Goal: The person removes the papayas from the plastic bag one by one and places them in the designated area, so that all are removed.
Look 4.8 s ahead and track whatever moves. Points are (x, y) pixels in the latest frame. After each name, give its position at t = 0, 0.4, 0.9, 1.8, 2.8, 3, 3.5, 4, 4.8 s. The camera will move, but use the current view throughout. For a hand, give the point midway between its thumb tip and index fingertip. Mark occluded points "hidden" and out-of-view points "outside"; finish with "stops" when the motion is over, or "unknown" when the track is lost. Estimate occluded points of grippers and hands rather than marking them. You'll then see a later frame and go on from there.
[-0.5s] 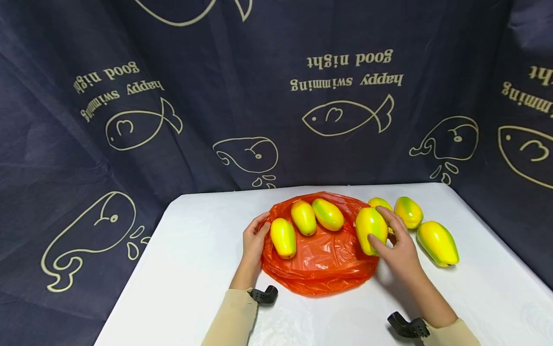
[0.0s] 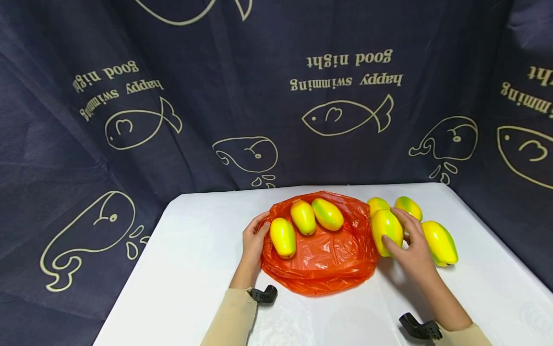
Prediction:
yellow-green papaya: (387, 233) (394, 238) (399, 243) (401, 246) stops
left hand: (270, 218) (270, 218) (269, 218) (270, 218) (269, 218) (269, 218) (270, 218) (268, 217) (260, 205)
right hand: (389, 223) (396, 228) (401, 233) (406, 235) (397, 215) (384, 213) (370, 206) (367, 211) (364, 213)

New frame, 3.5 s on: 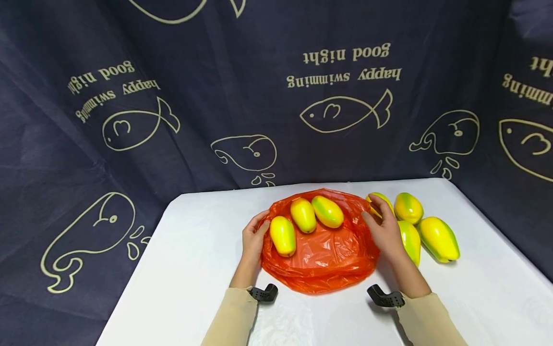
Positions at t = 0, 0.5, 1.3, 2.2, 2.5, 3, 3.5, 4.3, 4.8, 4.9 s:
yellow papaya: (283, 235) (283, 235) (283, 235) (283, 235) (283, 235) (283, 236) (283, 236) (282, 234) (277, 226) (275, 224)
left hand: (269, 217) (268, 216) (259, 204) (283, 212) (285, 215) (285, 223) (290, 232) (289, 231) (279, 223) (277, 221)
right hand: (370, 203) (367, 208) (364, 210) (363, 212) (362, 213) stops

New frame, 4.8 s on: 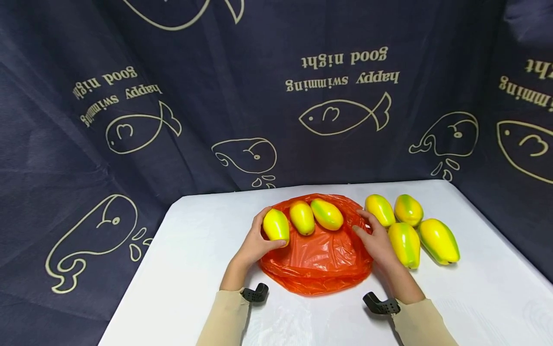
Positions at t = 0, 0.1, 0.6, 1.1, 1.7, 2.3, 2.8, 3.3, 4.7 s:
yellow papaya: (276, 228) (275, 226) (260, 214) (243, 214) (240, 219) (242, 225) stops
left hand: (279, 224) (277, 223) (260, 211) (245, 210) (240, 215) (244, 222) (245, 221) (243, 220) (257, 196)

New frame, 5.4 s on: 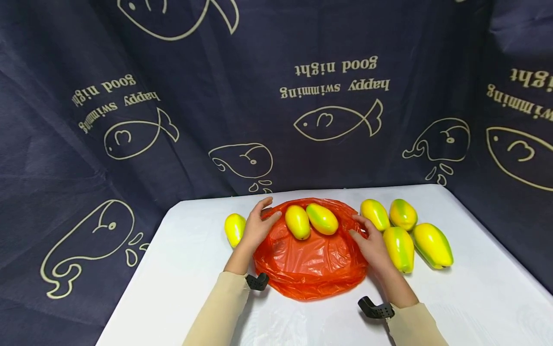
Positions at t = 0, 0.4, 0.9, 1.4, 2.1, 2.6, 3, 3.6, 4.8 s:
yellow papaya: (297, 222) (297, 222) (297, 222) (298, 222) (297, 223) (297, 222) (296, 223) (294, 220) (271, 210)
left hand: (277, 206) (281, 208) (291, 210) (296, 212) (298, 214) (297, 215) (297, 215) (294, 213) (270, 202)

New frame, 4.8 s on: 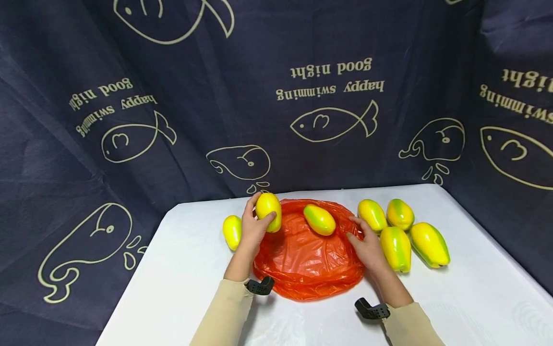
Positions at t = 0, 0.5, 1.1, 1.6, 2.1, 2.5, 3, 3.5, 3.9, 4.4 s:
yellow papaya: (269, 211) (254, 212) (238, 210) (222, 213) (213, 219) (210, 225) (211, 233) stops
left hand: (268, 203) (253, 203) (235, 202) (219, 204) (209, 210) (206, 217) (207, 224) stops

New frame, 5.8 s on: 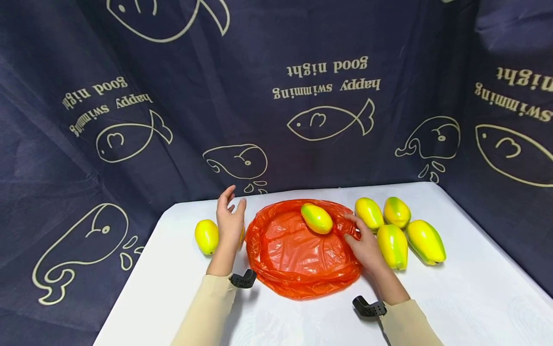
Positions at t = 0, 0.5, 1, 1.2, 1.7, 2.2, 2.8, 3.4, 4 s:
left hand: (240, 193) (271, 192) (288, 198) (297, 203) (309, 207) (316, 210) (317, 214) stops

